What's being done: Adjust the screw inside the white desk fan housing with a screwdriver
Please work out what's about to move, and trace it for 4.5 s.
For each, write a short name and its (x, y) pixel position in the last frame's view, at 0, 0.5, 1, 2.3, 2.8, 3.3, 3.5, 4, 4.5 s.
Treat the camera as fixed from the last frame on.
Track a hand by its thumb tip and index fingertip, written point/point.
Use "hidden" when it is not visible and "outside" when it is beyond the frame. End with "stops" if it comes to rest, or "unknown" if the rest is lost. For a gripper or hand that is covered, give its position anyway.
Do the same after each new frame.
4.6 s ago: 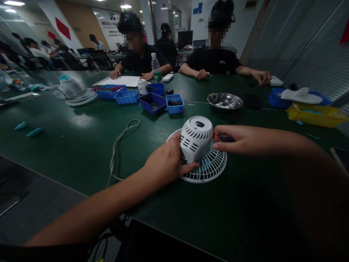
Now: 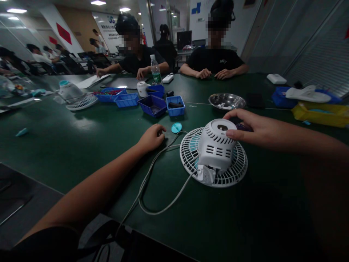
purple-handled screwdriver: (243, 127) (245, 129) (265, 108) (276, 86) (276, 87) (277, 86) (278, 85) (268, 85) (267, 87)
small metal screw: (166, 138) hidden hidden (226, 120) (228, 120) (229, 119) (230, 120) (233, 129) (235, 132)
left hand: (162, 135)/(166, 132) (164, 138)/(164, 140) (208, 105)/(201, 113) (224, 128)/(222, 128) (225, 127)/(224, 127) (224, 125)/(228, 126) (225, 125)/(228, 127) (231, 131)/(232, 134) (234, 132)/(238, 136)
right hand: (221, 135)/(220, 123) (224, 137)/(217, 124) (252, 112)/(244, 105) (268, 76)/(258, 85) (264, 80)/(256, 79) (265, 86)/(276, 52) (262, 85)/(269, 58) (253, 82)/(254, 65) (249, 88)/(251, 62)

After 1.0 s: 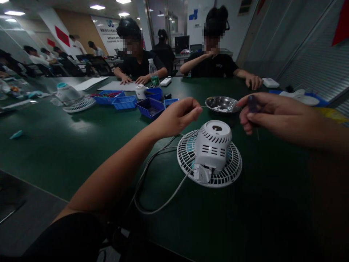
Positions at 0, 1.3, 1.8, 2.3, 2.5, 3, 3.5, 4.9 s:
purple-handled screwdriver: (254, 111) (259, 92) (259, 93) (260, 92) (260, 91) (251, 91) (251, 93) (247, 99)
small metal screw: hidden (221, 124) (222, 124) (223, 122) (223, 124) (226, 131) (228, 134) hidden
left hand: (202, 108)/(196, 115) (218, 129)/(215, 129) (218, 129)/(218, 129) (217, 127)/(221, 127) (218, 127)/(221, 128) (223, 132)/(225, 136) (226, 133)/(230, 137) (222, 145)/(237, 141)
right hand: (242, 114)/(236, 108) (251, 83)/(244, 90) (249, 86)/(242, 85) (250, 91)/(258, 62) (247, 91)/(252, 67) (238, 88)/(240, 73) (236, 93)/(236, 70) (235, 96)/(228, 83)

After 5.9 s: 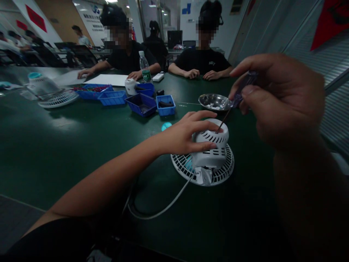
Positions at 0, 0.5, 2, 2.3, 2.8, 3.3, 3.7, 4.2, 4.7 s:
purple-handled screwdriver: (239, 98) (236, 98) (244, 101) (243, 99) (243, 98) (241, 100) (236, 100) (238, 101) (232, 100)
right hand: (239, 90)/(225, 80) (233, 93)/(223, 79) (240, 89)/(232, 89) (234, 92)/(235, 90) (238, 87)/(235, 89) (239, 89)/(231, 93) (230, 95)/(226, 86) (227, 95)/(220, 85) (220, 97)/(218, 80)

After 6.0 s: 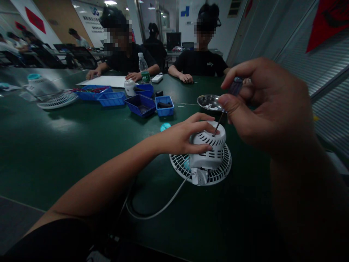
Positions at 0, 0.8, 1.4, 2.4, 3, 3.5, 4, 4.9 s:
purple-handled screwdriver: (228, 102) (228, 108) (231, 108) (225, 104) (230, 107) stops
right hand: (215, 101)/(217, 92) (227, 105)/(216, 95) (224, 98)/(225, 95) (216, 107)/(208, 80) (227, 97)/(226, 96) (234, 98)/(215, 90) (228, 100)/(224, 97) (228, 91)/(219, 92)

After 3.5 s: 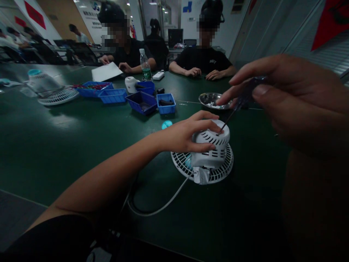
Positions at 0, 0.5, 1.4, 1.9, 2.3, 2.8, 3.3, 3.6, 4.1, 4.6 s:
purple-handled screwdriver: (240, 103) (241, 104) (239, 103) (231, 102) (230, 102) (236, 104) (243, 103) stops
right hand: (244, 93)/(224, 85) (237, 96)/(232, 92) (237, 86)/(227, 87) (231, 91)/(214, 82) (229, 95)/(218, 87) (227, 89)/(229, 93) (235, 96)/(228, 91) (229, 97)/(224, 91) (231, 95)/(224, 87) (235, 96)/(222, 82)

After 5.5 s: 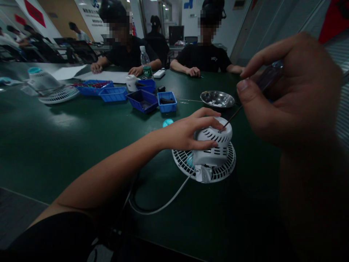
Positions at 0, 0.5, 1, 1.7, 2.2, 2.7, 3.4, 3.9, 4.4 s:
purple-handled screwdriver: (251, 96) (243, 98) (246, 87) (247, 100) (251, 100) (231, 94) (238, 95) (249, 102) (248, 102)
left hand: (216, 149)/(224, 132) (215, 149)/(223, 133) (220, 148)/(227, 132) (222, 155)/(223, 131) stops
right hand: (239, 85)/(234, 77) (235, 88)/(227, 79) (222, 96)/(227, 37) (237, 90)/(238, 85) (240, 95)/(242, 90) (222, 100)/(218, 107) (242, 84)/(226, 72) (244, 86)/(237, 88) (243, 84)/(233, 90)

